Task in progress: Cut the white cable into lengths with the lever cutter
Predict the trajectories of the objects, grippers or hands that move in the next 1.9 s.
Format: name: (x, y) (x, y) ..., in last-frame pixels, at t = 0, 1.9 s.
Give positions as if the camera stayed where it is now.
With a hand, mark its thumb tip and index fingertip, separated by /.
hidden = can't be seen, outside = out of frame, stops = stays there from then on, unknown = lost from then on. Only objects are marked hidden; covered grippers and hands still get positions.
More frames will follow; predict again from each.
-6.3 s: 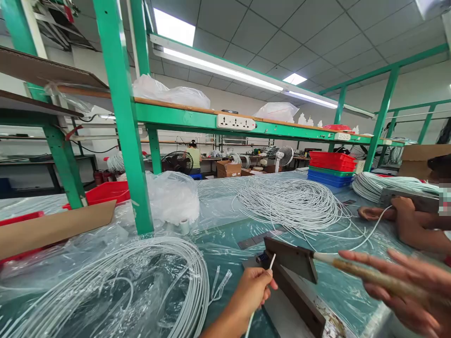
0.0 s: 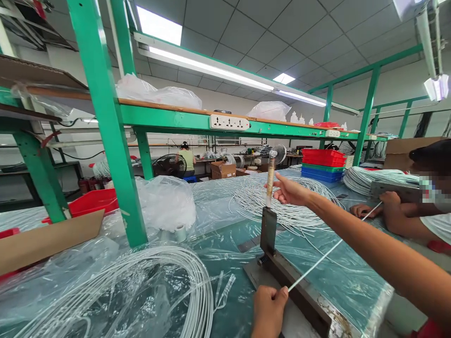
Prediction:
white cable: (294, 285) (283, 290)
lever cutter arm with taped handle: (268, 208) (312, 247)
left hand: (284, 286)/(276, 308) (289, 288)/(293, 313)
right hand: (276, 174)/(265, 188) (374, 232)/(347, 248)

